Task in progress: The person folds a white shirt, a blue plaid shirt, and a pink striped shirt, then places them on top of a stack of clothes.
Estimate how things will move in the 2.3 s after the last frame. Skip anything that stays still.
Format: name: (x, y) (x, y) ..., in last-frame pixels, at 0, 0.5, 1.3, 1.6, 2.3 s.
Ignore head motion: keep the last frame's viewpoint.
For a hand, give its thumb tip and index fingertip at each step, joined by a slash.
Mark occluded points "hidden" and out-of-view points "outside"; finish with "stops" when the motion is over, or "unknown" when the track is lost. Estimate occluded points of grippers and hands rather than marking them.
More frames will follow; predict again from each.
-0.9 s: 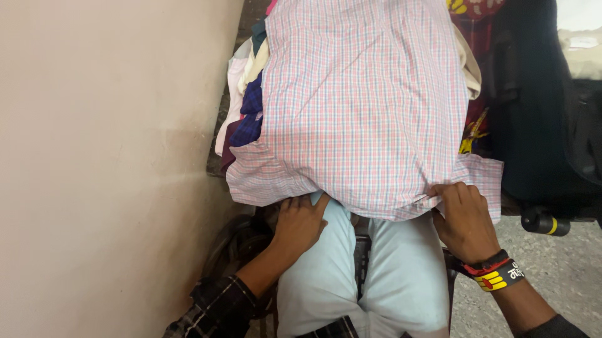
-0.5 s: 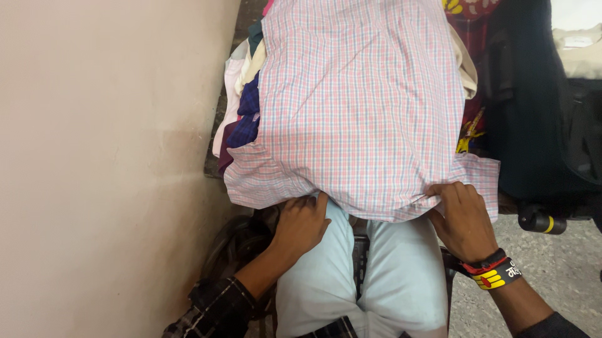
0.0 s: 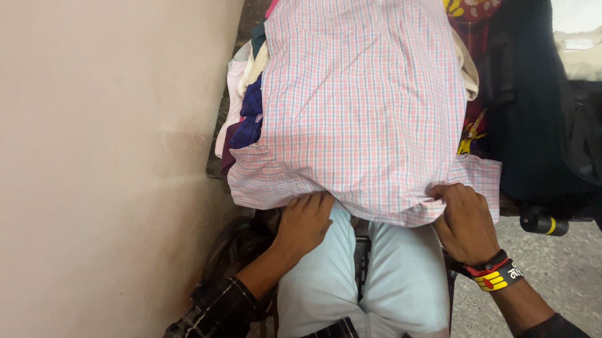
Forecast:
pink plaid shirt: (364, 116) (365, 117) (366, 111) (364, 117) (375, 135)
left hand: (330, 223)/(329, 200) (315, 199)/(319, 184) (301, 191)/(299, 179) (284, 197)/(284, 186) (251, 212)/(256, 205)
right hand: (439, 213)/(433, 192) (451, 208)/(448, 196) (464, 195)/(464, 192) (454, 205)/(473, 193) (493, 228)/(474, 200)

